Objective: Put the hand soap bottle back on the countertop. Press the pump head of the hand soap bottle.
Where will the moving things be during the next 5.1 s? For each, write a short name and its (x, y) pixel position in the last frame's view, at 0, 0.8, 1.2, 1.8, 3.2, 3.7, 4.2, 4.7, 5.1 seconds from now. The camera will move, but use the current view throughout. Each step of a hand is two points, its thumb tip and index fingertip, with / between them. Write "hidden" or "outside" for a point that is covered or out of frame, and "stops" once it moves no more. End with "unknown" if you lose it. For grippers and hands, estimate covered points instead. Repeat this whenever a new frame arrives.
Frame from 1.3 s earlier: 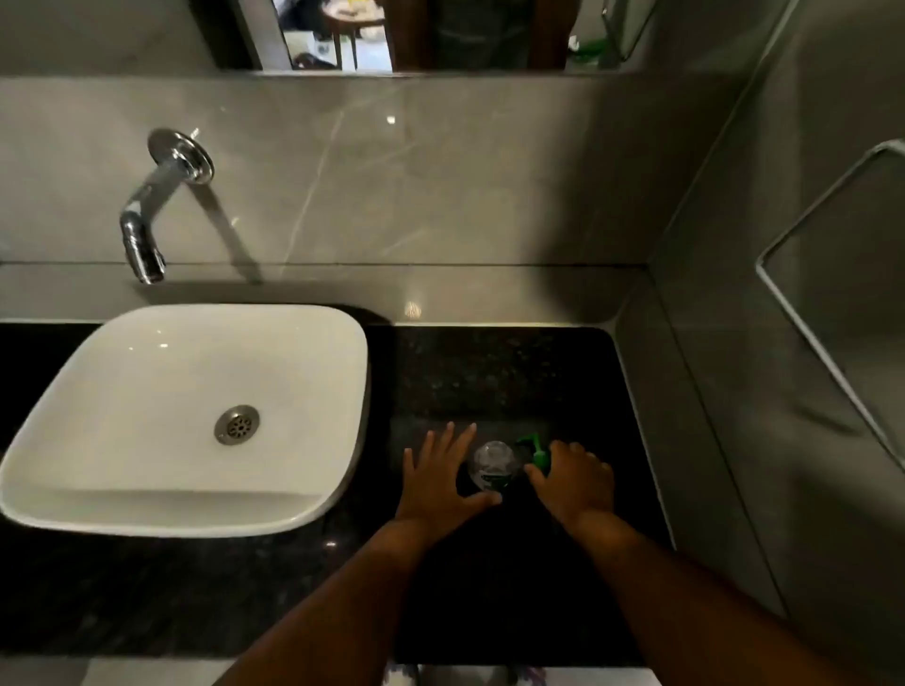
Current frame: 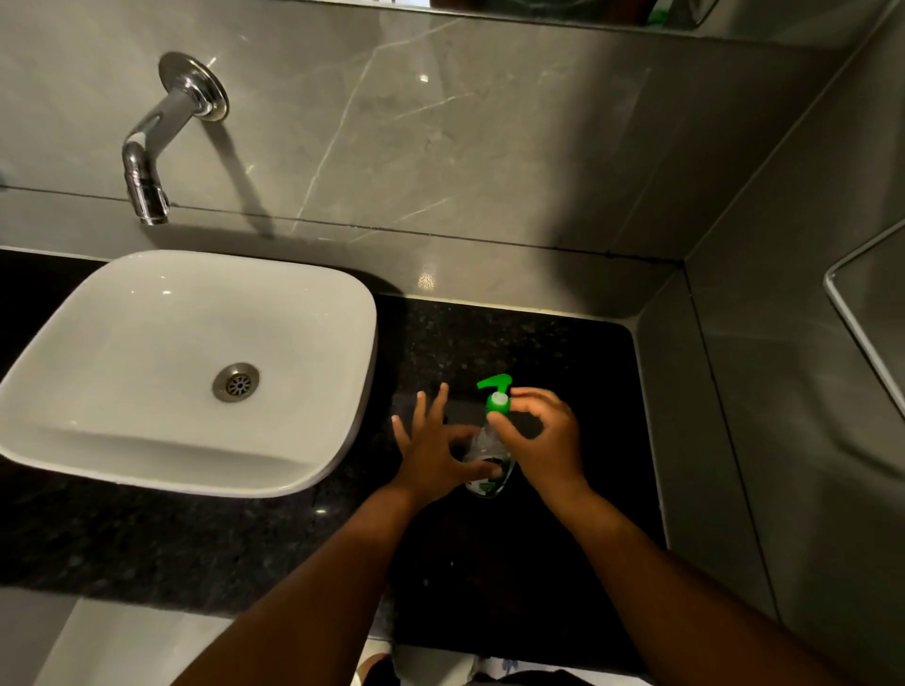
green soap pump head: (498, 393) (509, 414) (501, 410) (510, 408) (503, 411) (489, 405) (495, 401) (494, 395) (498, 403)
left hand: (501, 471)/(489, 444) (505, 469)/(489, 436) (504, 468)/(491, 442) (508, 468)/(490, 432) (505, 465)/(489, 435) (499, 463)/(482, 430) (494, 460)/(492, 423) (497, 453)/(479, 442) (504, 458)/(482, 439)
right hand: (491, 416)/(501, 403) (470, 427)/(524, 375) (479, 426)/(536, 372) (481, 421)/(526, 373) (482, 428)/(526, 382) (477, 425)/(510, 384) (483, 425)/(476, 409) (481, 414)/(486, 396) (482, 421)/(490, 405)

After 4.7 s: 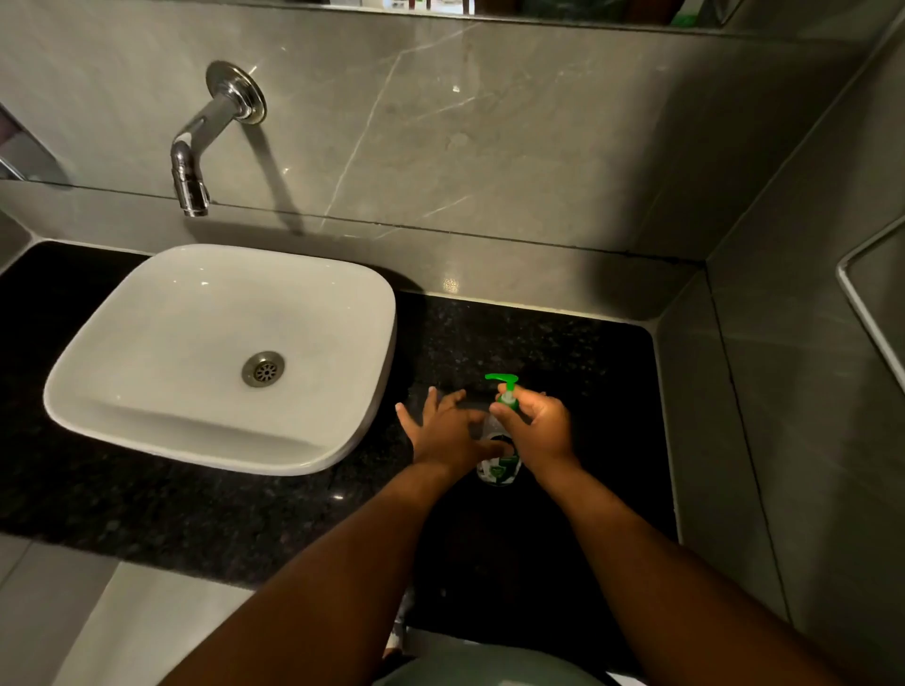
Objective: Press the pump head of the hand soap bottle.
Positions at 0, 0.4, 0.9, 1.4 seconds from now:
green soap pump head: (506, 389) (510, 396) (497, 418) (502, 434)
right hand: (493, 406)/(499, 390) (493, 413)/(502, 398) (501, 420)/(488, 399) (513, 422)/(491, 433)

